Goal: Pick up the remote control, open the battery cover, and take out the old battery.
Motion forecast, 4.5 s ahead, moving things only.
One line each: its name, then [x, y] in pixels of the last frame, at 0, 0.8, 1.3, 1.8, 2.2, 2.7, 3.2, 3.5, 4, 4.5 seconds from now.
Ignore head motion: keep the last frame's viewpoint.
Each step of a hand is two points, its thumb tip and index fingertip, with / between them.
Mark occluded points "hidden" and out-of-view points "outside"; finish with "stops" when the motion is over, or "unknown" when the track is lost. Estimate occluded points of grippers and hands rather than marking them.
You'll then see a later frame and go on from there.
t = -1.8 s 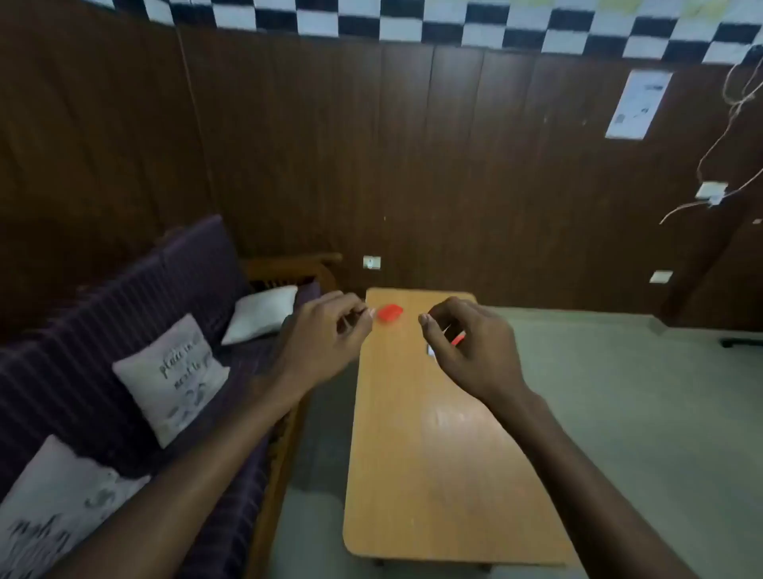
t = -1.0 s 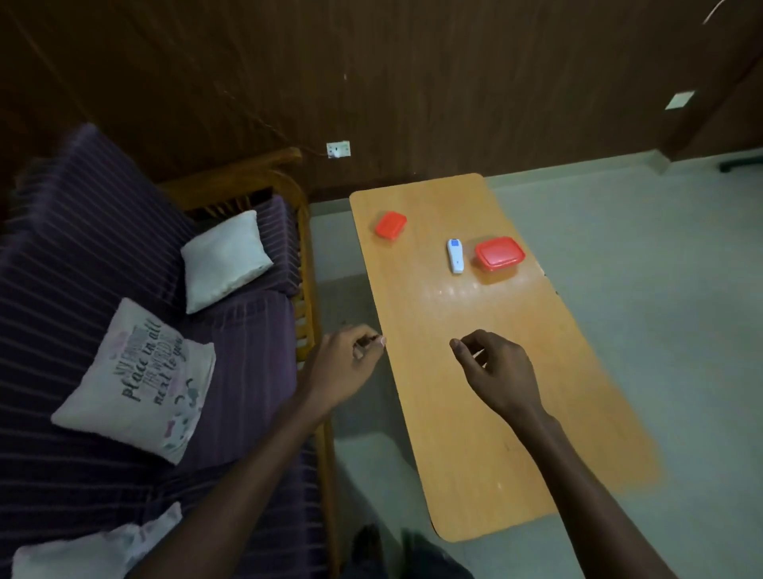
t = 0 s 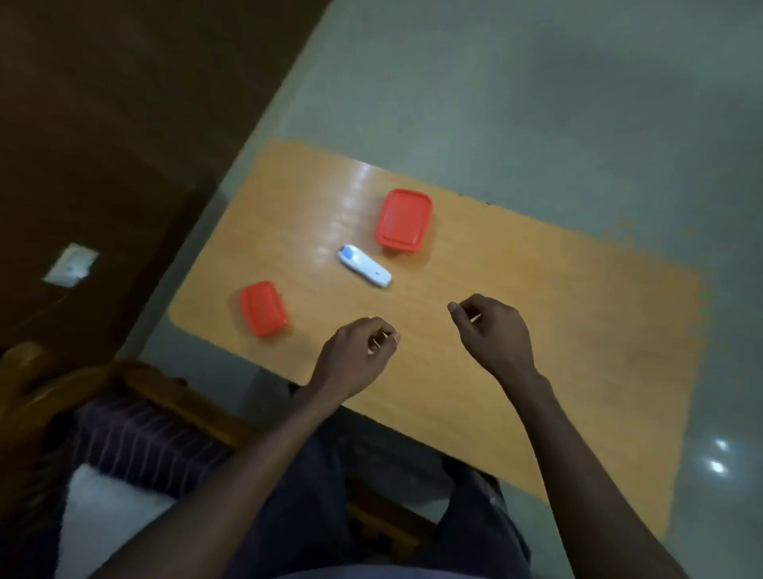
white remote control: [365, 265] [365, 265] [365, 265] [362, 262] [363, 278] [386, 330] [390, 327] [389, 326] [388, 325] [378, 316]
white battery cover: hidden hidden hidden hidden [370, 298] [378, 353] [380, 353] [379, 352] [379, 352] [381, 343]
left hand: [395, 337]/[394, 342] [390, 297]/[388, 298] [338, 343]/[338, 341] [338, 316]/[338, 317] [350, 308]/[355, 307] [374, 338]/[382, 321] [379, 339]/[387, 321] [379, 339]/[386, 321] [379, 338]/[383, 316] [376, 325]/[376, 311]
right hand: [453, 304]/[457, 316] [424, 307]/[429, 311] [375, 354]/[385, 354] [363, 285]/[379, 265] [355, 301]/[373, 290] [375, 347]/[387, 333] [380, 343]/[387, 334] [380, 343]/[387, 332] [378, 342]/[382, 325] [370, 344]/[389, 326]

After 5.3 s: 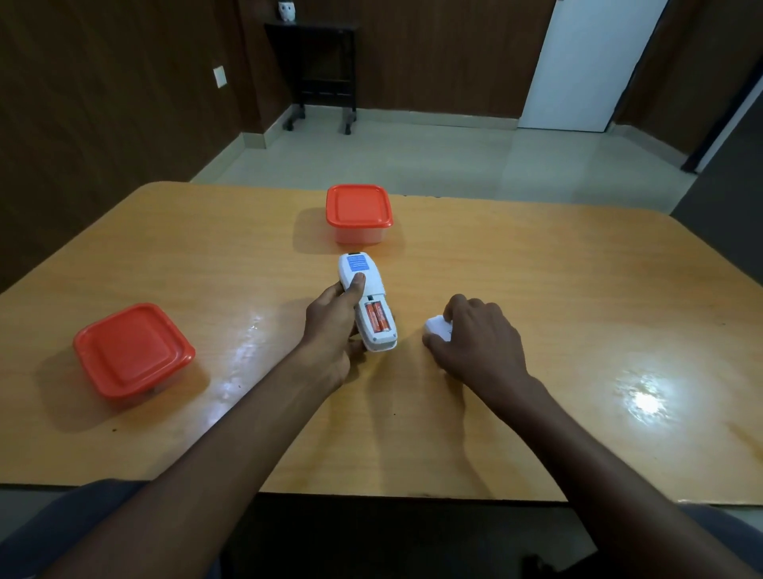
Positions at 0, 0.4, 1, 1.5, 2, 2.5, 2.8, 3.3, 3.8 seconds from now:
white remote control: [368, 301] [384, 298] [386, 305] [374, 297] [367, 297] [375, 298] [371, 299] [352, 324] [348, 319]
white battery cover: [439, 327] hidden hidden hidden hidden hidden hidden hidden [457, 344]
red battery: [373, 318] [385, 331] [387, 342] [401, 320] hidden hidden hidden hidden [431, 344]
red battery: [381, 315] [381, 315] [381, 315] [381, 315] [381, 315] [392, 321] [400, 321] [413, 336] [422, 347]
left hand: [364, 278]/[368, 277] [379, 285]/[377, 266] [384, 296]/[376, 268] [372, 284]/[363, 263] [365, 283]/[354, 263] [379, 289]/[365, 273] [373, 287]/[359, 271] [356, 303]/[341, 299] [332, 267]/[325, 279]
right hand: [430, 328]/[451, 315] [393, 329]/[391, 320] [387, 331]/[391, 322] [404, 309]/[413, 301] [409, 317]/[405, 319] [392, 319]/[399, 317] [397, 319]/[398, 316] [418, 327]/[420, 333] [396, 289]/[404, 286]

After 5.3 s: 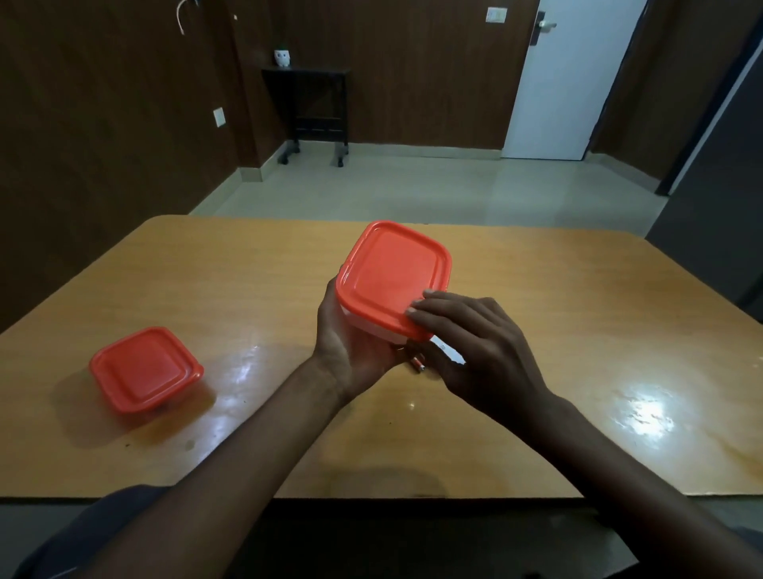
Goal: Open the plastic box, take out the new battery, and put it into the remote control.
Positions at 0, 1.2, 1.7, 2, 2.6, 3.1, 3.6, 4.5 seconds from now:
red battery: [416, 363] [416, 363] [416, 363] [416, 363] [416, 363] [416, 363] [416, 363] [394, 350]
larger clear plastic box: [384, 304] [392, 300] [407, 296] [445, 298] [524, 352] [531, 357] stops
larger red lid: [393, 278] [458, 253] [455, 295] stops
left hand: [355, 270]/[410, 282] [368, 278]/[396, 283] [376, 281]/[405, 291] [405, 300]/[416, 291] [456, 375]/[473, 354] [437, 358]/[449, 347] [433, 366]/[412, 332] [388, 358]/[396, 331]
right hand: [422, 336]/[418, 309] [497, 263]/[498, 259] [485, 315]/[483, 318] [494, 292]/[471, 302] [562, 326]/[565, 359] [539, 309]/[546, 307] [424, 345]/[413, 323] [413, 357]/[411, 350]

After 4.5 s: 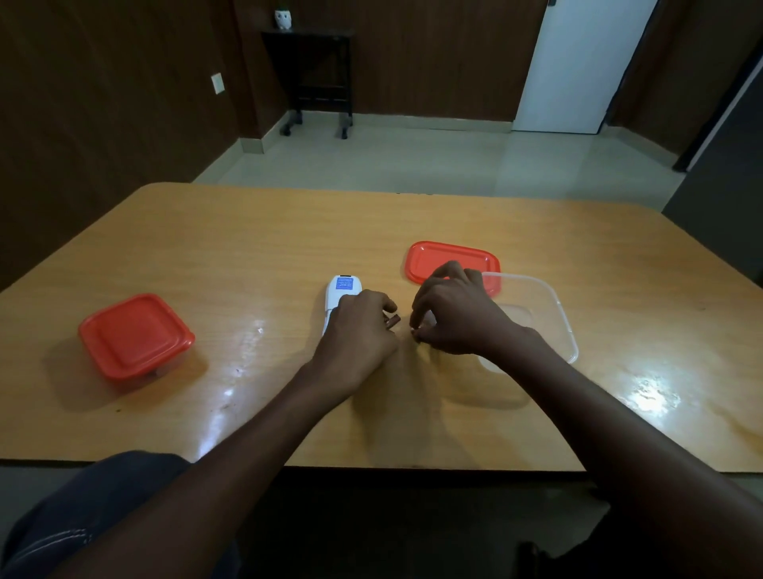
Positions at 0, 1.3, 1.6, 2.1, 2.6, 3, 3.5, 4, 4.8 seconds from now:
red battery: [416, 334] [541, 336] [541, 336] [541, 336] [541, 336] hidden hidden hidden hidden
red battery: [392, 321] [511, 331] [511, 331] [511, 331] [511, 331] hidden hidden hidden hidden
larger clear plastic box: [528, 320] [528, 320] [528, 320] [528, 320] [528, 320] [528, 320] [528, 320] [528, 320] [534, 345]
larger red lid: [453, 265] [453, 265] [456, 266] [480, 220] [538, 283] [521, 319] stops
left hand: [385, 329]/[394, 301] [498, 274]/[490, 282] [423, 263]/[414, 254] [454, 244]/[443, 217] [503, 323]/[538, 299] [500, 366]/[532, 351] [479, 364]/[519, 344] [482, 359]/[513, 344] [471, 372]/[517, 346]
right hand: [412, 328]/[410, 322] [536, 289]/[529, 289] [525, 260]/[525, 272] [532, 236]/[523, 240] [575, 250]/[571, 258] [560, 293]/[554, 287] [551, 284]/[542, 282] [543, 284]/[538, 290] [561, 351]/[561, 341]

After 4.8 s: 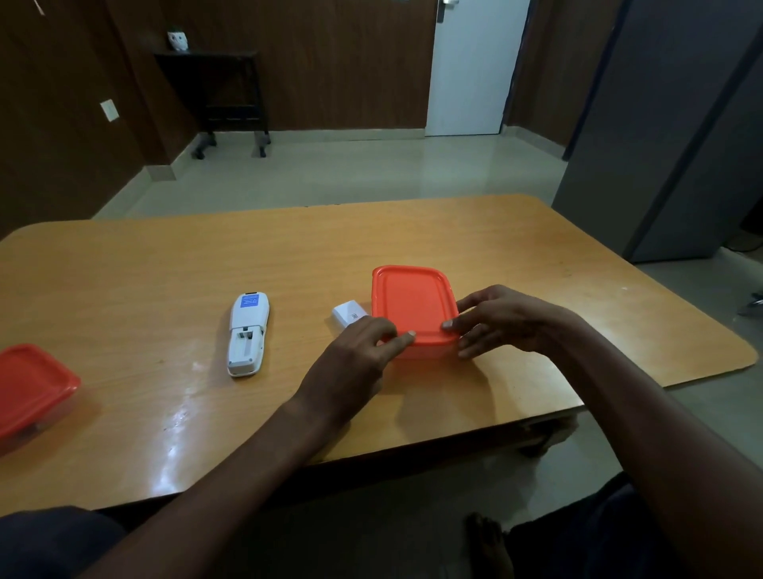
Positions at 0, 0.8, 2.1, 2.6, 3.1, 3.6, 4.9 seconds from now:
larger clear plastic box: [416, 328] [428, 352] [434, 364] [439, 342] [515, 250] [525, 201] hidden
larger red lid: [415, 304] [427, 335] [435, 348] [441, 321] [519, 230] [531, 187] hidden
left hand: [371, 363]/[406, 332] [386, 326]/[389, 307] [417, 349]/[395, 341] [419, 341]/[402, 331] [449, 288]/[450, 272] [453, 274]/[442, 260] [33, 381]/[40, 375]
right hand: [446, 330]/[450, 321] [440, 282]/[439, 290] [437, 295]/[435, 296] [437, 312]/[450, 287] [544, 267]/[523, 256] [536, 214]/[533, 219] [106, 354]/[126, 338]

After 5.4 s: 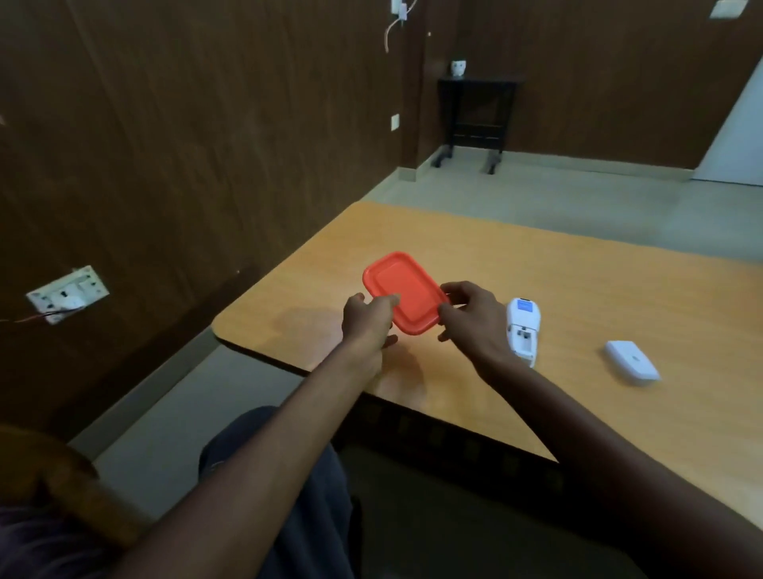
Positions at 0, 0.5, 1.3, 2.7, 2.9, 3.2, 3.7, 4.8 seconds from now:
smaller clear plastic box: [403, 303] [579, 352] [613, 357] [602, 342] [615, 350] [627, 359] [710, 417] [714, 417]
smaller red lid: [405, 291] [588, 340] [650, 343] outside outside outside stops
black battery: hidden hidden hidden [744, 359] [744, 359] [744, 359] [744, 359] outside
left hand: [397, 297]/[378, 297] [616, 355]/[575, 321] [655, 355]/[611, 331] [585, 297]/[617, 316] [612, 308]/[632, 330] [612, 323]/[639, 341] [673, 426]/[672, 409] [679, 433]/[670, 389]
right hand: [450, 309]/[444, 290] [633, 343]/[648, 336] [674, 339]/[703, 340] [760, 341]/[762, 332] [711, 385]/[695, 368] [718, 350]/[693, 349] [757, 388]/[730, 368] [712, 402]/[718, 408]

